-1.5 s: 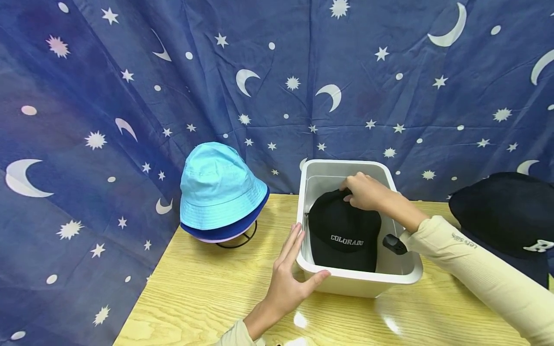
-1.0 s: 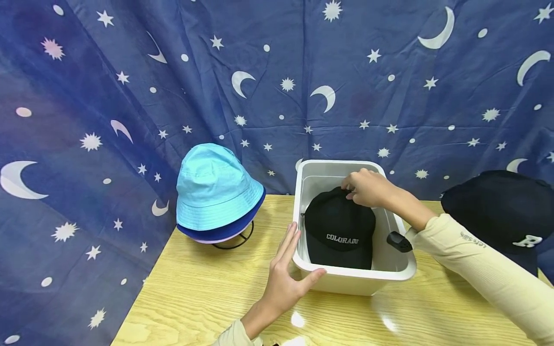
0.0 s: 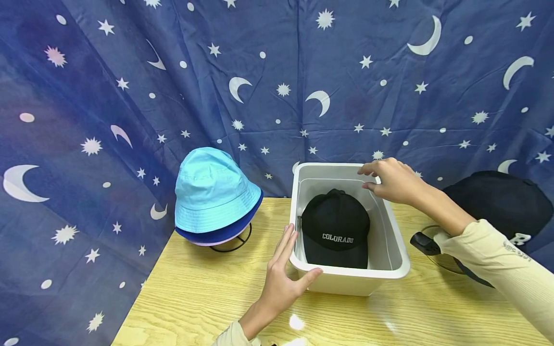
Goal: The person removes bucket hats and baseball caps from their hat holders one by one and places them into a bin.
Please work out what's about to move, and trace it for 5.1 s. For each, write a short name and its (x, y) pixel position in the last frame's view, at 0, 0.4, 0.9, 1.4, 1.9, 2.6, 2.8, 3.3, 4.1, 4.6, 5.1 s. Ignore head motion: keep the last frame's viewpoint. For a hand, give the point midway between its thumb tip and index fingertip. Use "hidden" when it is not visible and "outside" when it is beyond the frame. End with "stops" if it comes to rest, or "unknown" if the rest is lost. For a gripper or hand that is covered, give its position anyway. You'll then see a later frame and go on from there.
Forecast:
right hand: (360, 180) (367, 178) (375, 178) (384, 178) (400, 181) (416, 183) (422, 182) (433, 183) (455, 187) (466, 188) (479, 188)

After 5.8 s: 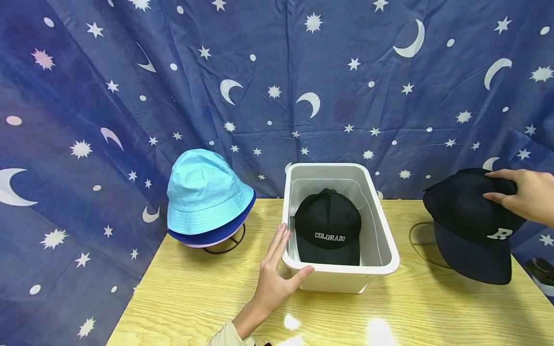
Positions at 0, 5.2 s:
navy baseball cap with letter R: (474, 224) (455, 187)
right hand: (489, 185) (490, 123)

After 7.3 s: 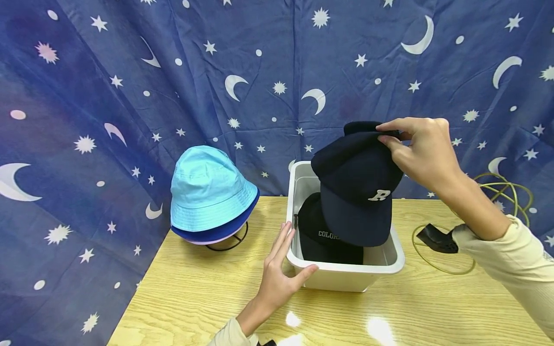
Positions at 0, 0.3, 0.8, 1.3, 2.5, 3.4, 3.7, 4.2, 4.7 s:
navy baseball cap with letter R: (357, 183) (350, 188) (342, 200) (338, 209) (333, 224) stops
left hand: (304, 248) (303, 248) (303, 248) (303, 248) (304, 249) (263, 220) (252, 208) (237, 189) (213, 168)
right hand: (377, 132) (367, 140) (354, 153) (345, 166) (329, 196) (353, 210) (364, 222) (375, 242) (382, 249)

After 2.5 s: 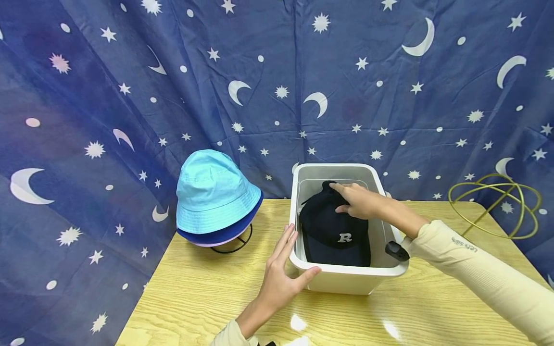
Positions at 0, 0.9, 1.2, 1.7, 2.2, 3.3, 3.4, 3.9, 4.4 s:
left hand: (307, 250) (266, 222) (254, 210) (239, 191) (216, 171) (210, 157) (211, 157) (210, 156) (200, 147)
right hand: (332, 197) (355, 212) (366, 223) (377, 244) (384, 250) (390, 255) stops

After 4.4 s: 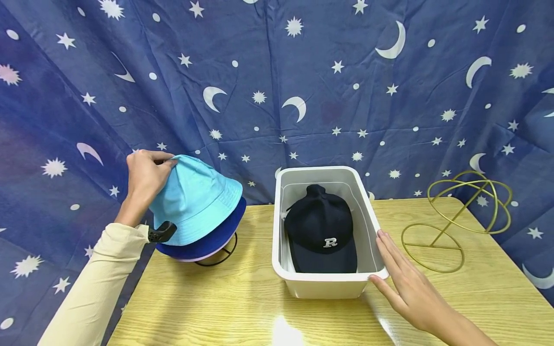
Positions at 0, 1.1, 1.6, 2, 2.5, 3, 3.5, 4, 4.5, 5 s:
light blue bucket hat: (194, 199) (227, 169) (278, 181) (298, 184) (323, 189) (334, 195) (328, 205) (318, 217) (323, 228) (322, 229)
left hand: (174, 157) (200, 116) (257, 126) (279, 127) (305, 134) (316, 145) (313, 160) (300, 175) (317, 192) (314, 197)

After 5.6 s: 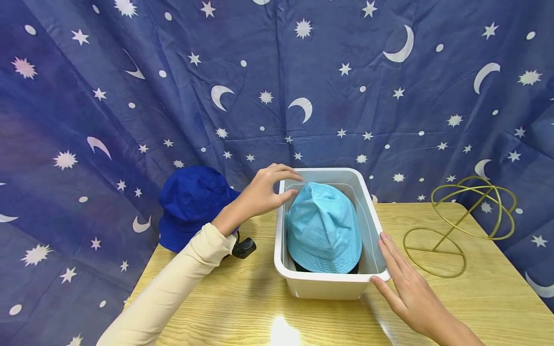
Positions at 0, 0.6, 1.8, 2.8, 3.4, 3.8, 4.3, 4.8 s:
dark blue bucket hat: (198, 208) (198, 208) (198, 208) (204, 211) (203, 207) (198, 193) (198, 183) (206, 179)
left hand: (297, 185) (266, 176) (204, 168) (197, 176) (191, 164) (179, 150) (177, 135) (182, 125)

